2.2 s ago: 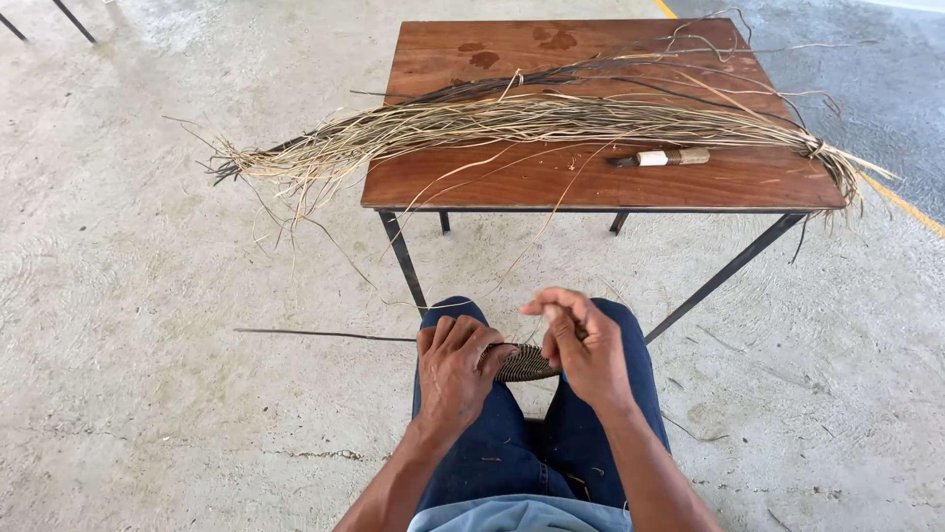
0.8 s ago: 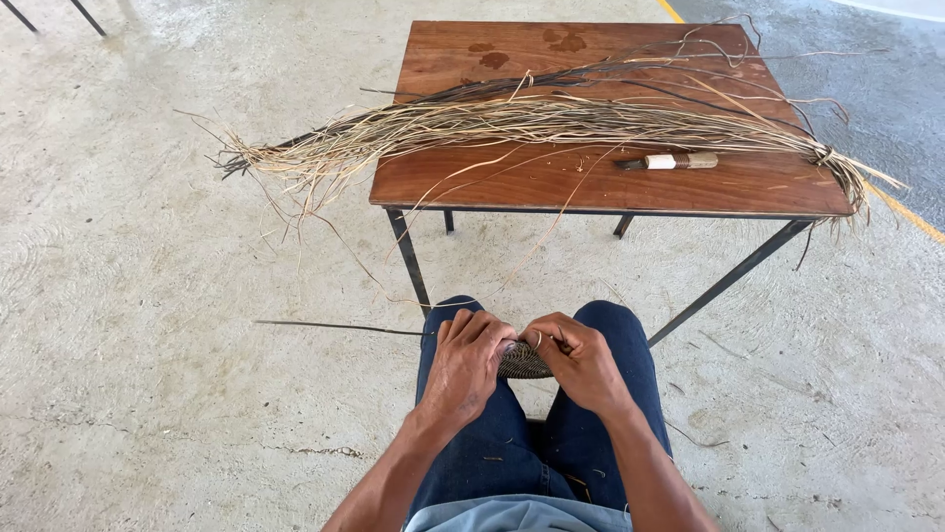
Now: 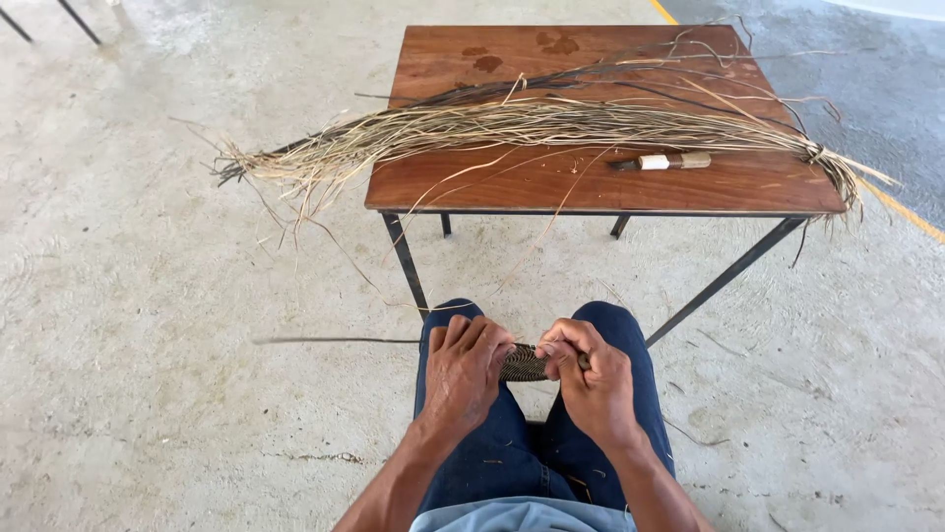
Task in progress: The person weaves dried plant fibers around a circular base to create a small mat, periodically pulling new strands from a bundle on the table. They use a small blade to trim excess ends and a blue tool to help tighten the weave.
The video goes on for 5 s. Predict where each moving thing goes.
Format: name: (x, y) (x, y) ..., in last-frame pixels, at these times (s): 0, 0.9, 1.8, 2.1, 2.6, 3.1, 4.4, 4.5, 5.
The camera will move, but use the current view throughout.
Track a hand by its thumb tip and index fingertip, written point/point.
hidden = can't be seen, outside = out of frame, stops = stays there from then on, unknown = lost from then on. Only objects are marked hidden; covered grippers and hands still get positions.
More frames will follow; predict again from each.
left hand: (510, 346)/(508, 342) (504, 359)/(508, 346) (515, 356)/(520, 344) (517, 356)/(521, 344) (523, 351)/(526, 338) (517, 345)/(535, 327) (532, 348)/(530, 338) (535, 346)/(528, 339) (518, 348)/(519, 338)
right hand: (551, 340)/(546, 339) (540, 329)/(535, 323) (553, 329)/(548, 329) (549, 333)/(544, 332) (547, 337)/(539, 339) (564, 337)/(565, 311) (548, 315)/(562, 289) (550, 316)/(547, 310) (551, 333)/(541, 321)

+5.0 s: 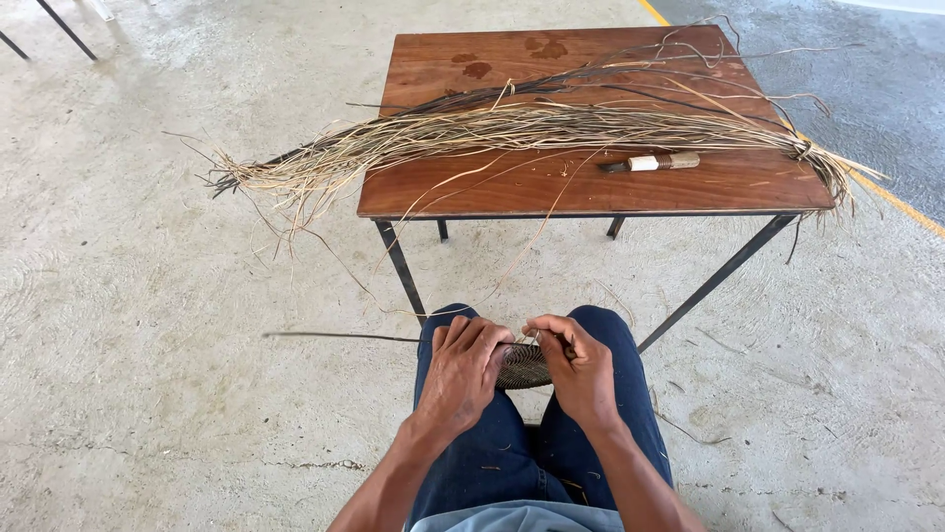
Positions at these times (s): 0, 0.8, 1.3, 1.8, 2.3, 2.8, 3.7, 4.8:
left hand: (509, 352)/(509, 341) (510, 355)/(513, 345) (506, 356)/(518, 341) (499, 354)/(529, 330) (507, 346)/(519, 323) (507, 343)/(506, 334) (506, 345)/(507, 333) (519, 355)/(510, 347)
right hand: (541, 336)/(532, 324) (542, 338)/(539, 326) (537, 340)/(532, 333) (536, 347)/(527, 333) (517, 379)/(520, 366) (538, 340)/(542, 333) (522, 353)/(524, 343) (528, 350)/(522, 333)

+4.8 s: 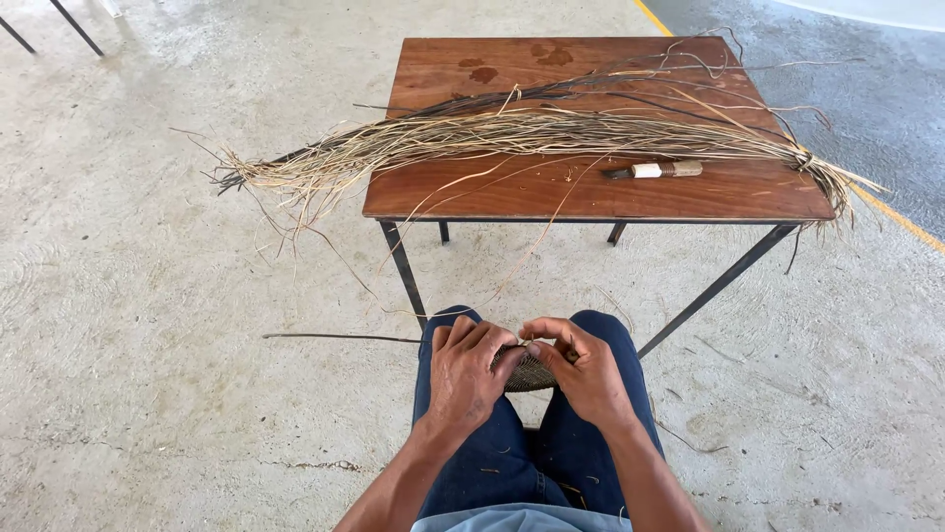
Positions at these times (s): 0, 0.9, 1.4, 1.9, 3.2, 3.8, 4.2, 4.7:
blue-handled awl: hidden hidden (570, 400) (569, 401) (571, 347) hidden hidden hidden
left hand: (523, 353)/(514, 345) (512, 356)/(516, 337) (514, 355)/(517, 341) (513, 355)/(518, 341) (521, 346)/(526, 333) (529, 344)/(525, 340) (525, 339)/(517, 330) (513, 349)/(512, 322)
right hand: (532, 348)/(526, 331) (535, 347)/(530, 335) (538, 348)/(532, 338) (538, 348)/(533, 337) (554, 345)/(557, 326) (549, 351)/(548, 349) (536, 346)/(534, 334) (535, 353)/(537, 346)

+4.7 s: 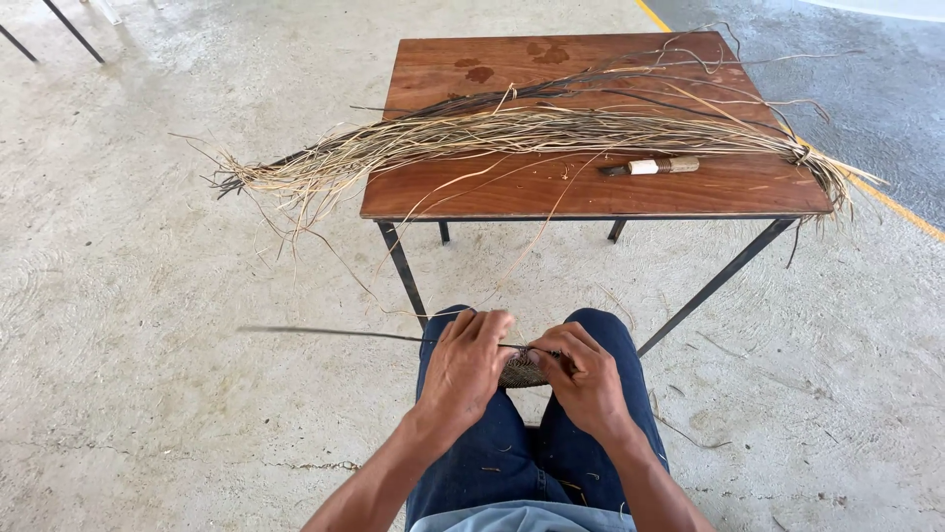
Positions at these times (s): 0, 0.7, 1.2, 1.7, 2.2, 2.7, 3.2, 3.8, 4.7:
oval woven fiber mat: (517, 366) (524, 371) (519, 366) (534, 343) (543, 350) (552, 355) (528, 371) (541, 453) (545, 452)
blue-handled awl: hidden hidden (618, 407) (574, 388) (557, 388) (557, 393) (466, 389) (466, 364) (469, 367)
small knife with white-taped wooden handle: (650, 167) (650, 167) (650, 167) (650, 167) (650, 167) (650, 167) (650, 167) (646, 170) (583, 336)
left hand: (510, 352)/(510, 325) (518, 360)/(520, 350) (519, 361)/(511, 350) (530, 338)/(519, 326) (537, 356)/(528, 349) (547, 371)/(540, 366) (466, 342)/(463, 339) (469, 385)/(468, 376) (452, 314)/(447, 320)
right hand: (533, 356)/(535, 348) (532, 353)/(535, 352) (594, 338)/(598, 333) (569, 395)/(571, 361) (560, 388)/(548, 364) (562, 396)/(554, 382) (586, 355)/(568, 352) (637, 175)/(634, 161) (552, 337)/(553, 329)

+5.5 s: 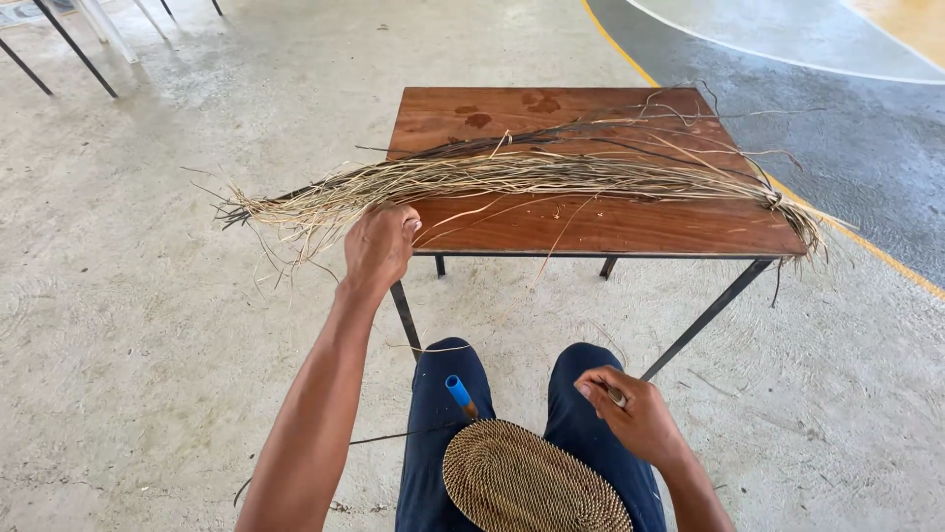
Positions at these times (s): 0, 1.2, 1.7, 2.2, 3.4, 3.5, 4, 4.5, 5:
small knife with white-taped wooden handle: (614, 395) (639, 411) (631, 412) (632, 416) (637, 413) (631, 407) (680, 363) (757, 390) (758, 390)
single long fiber strand: hidden hidden hidden hidden (426, 78) (321, 143) (632, 323) (570, 275) (496, 343)
left hand: (412, 221)/(417, 224) (427, 252)/(429, 251) (429, 251)/(439, 245) (448, 196)/(448, 198) (288, 62)/(297, 71) (253, 32)/(270, 43) (605, 323)/(608, 305) (409, 190)/(411, 194) (274, 328)/(275, 323)
right hand: (583, 388)/(580, 387) (608, 401)/(606, 405) (600, 401)/(598, 407) (602, 405)/(602, 409) (608, 403)/(605, 407) (602, 397)/(598, 400) (654, 329)/(641, 322) (747, 351)/(729, 350) (737, 352)/(723, 362)

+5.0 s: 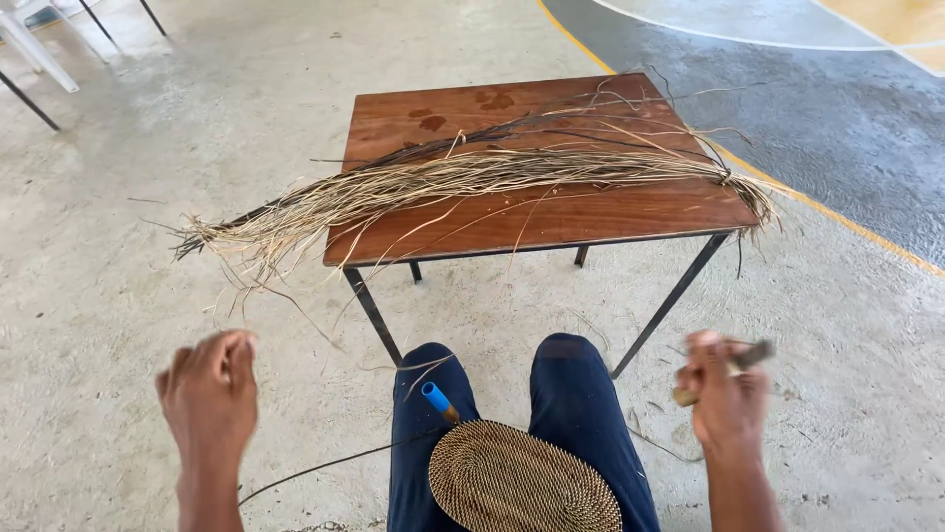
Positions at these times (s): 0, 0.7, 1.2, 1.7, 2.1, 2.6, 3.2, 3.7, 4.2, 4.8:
small knife with white-taped wooden handle: (725, 372) (657, 419) (663, 405) (591, 410) (595, 415) (599, 423) (611, 428) (616, 431) (609, 437) (618, 435)
single long fiber strand: (472, 346) (585, 370) (555, 343) (586, 370) (618, 370) (625, 373) (658, 378) (660, 370) (660, 375) (669, 363)
left hand: (245, 349)/(246, 343) (584, 426)/(578, 403) (540, 366)/(547, 384) (562, 406)/(568, 425) (570, 423)/(576, 440) (572, 429)/(580, 450) (571, 438)/(578, 461) (570, 434)/(579, 461) (576, 444)/(578, 469) (578, 447)/(583, 474)
right hand: (706, 337)/(694, 348) (639, 413)/(644, 453) (712, 363)/(642, 373) (590, 405)/(573, 387) (598, 414)/(586, 404) (601, 422)/(591, 409) (609, 429)/(600, 416) (607, 433)/(591, 412) (604, 439)/(599, 430) (606, 443)/(599, 425)

